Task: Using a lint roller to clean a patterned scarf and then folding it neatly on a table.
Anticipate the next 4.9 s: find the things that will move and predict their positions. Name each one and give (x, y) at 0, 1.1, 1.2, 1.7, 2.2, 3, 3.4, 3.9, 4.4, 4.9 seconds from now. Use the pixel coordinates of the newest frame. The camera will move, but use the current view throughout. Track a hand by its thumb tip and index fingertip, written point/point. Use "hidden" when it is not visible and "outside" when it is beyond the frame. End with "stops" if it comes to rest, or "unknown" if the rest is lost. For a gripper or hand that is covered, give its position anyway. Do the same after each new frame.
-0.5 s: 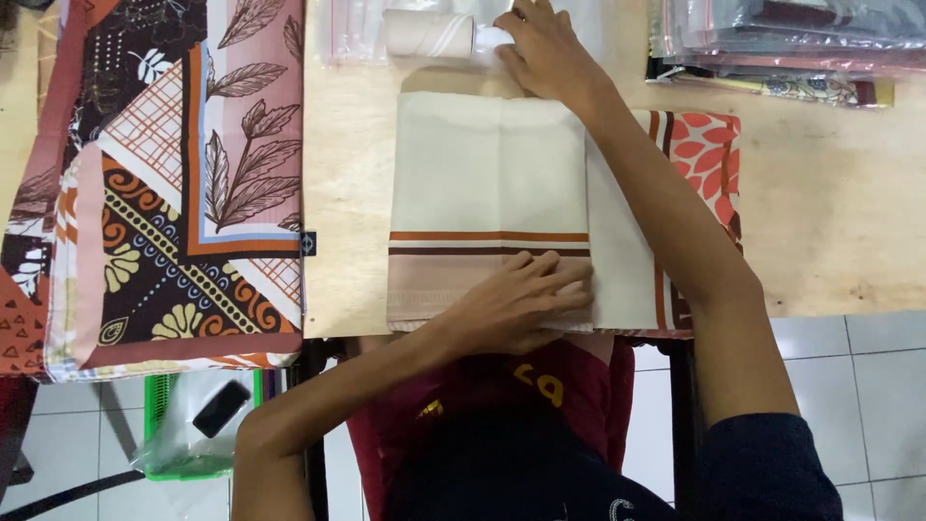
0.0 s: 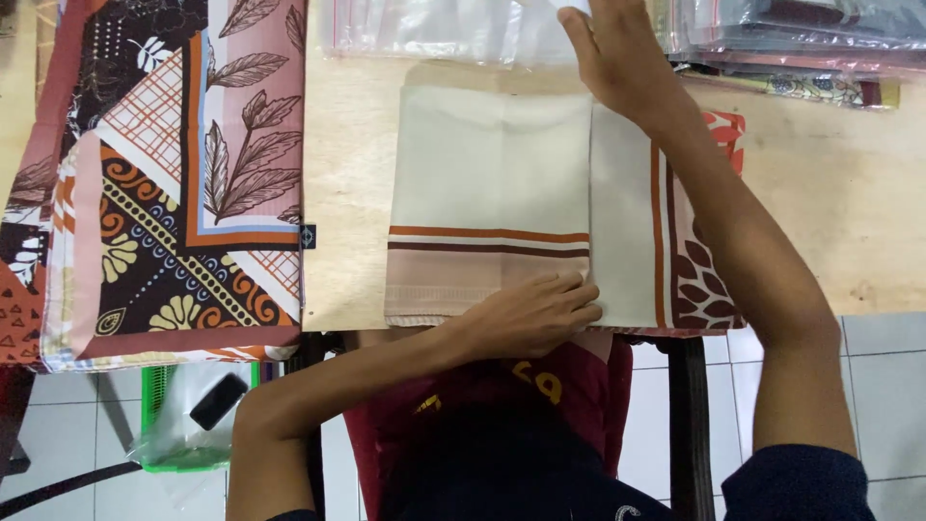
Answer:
white lint roller: hidden (459, 94) (448, 146) (443, 76) (440, 204) (566, 217) (568, 116) (551, 190) (556, 99) (554, 192)
left hand: (579, 324)/(588, 317) (525, 318)/(554, 263) (512, 308)/(537, 260) (507, 310)/(534, 268) (467, 138)/(462, 154) (575, 357)/(613, 306) (559, 323)/(614, 312) (563, 324)/(615, 317) (557, 330)/(612, 315) (577, 352)/(621, 304)
right hand: (573, 14)/outside (516, 131)/(506, 106) (513, 168)/(495, 143) (502, 101)/(495, 77) (516, 226)/(491, 199) (624, 233)/(619, 209) (619, 137)/(618, 113) (610, 199)/(601, 178) (609, 116)/(603, 91) (605, 200)/(603, 179)

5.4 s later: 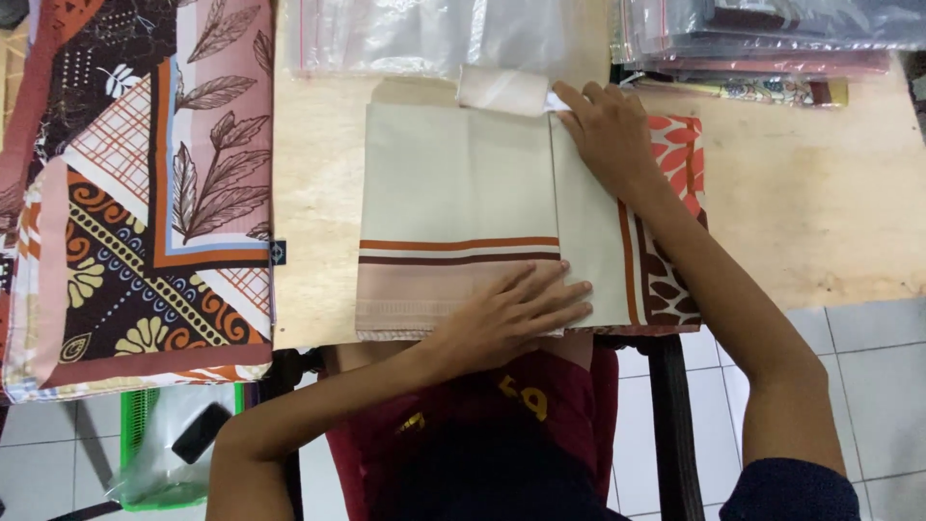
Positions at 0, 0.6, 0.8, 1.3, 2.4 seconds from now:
white lint roller: (514, 91) (449, 190) (447, 120) (452, 94) (397, 170)
left hand: (538, 345)/(593, 309) (528, 344)/(572, 295) (524, 349)/(572, 296) (527, 338)/(566, 303) (475, 297)/(485, 240)
right hand: (559, 109)/(559, 90) (506, 185)/(494, 159) (500, 130)/(493, 106) (507, 114)/(502, 94) (463, 182)/(441, 162)

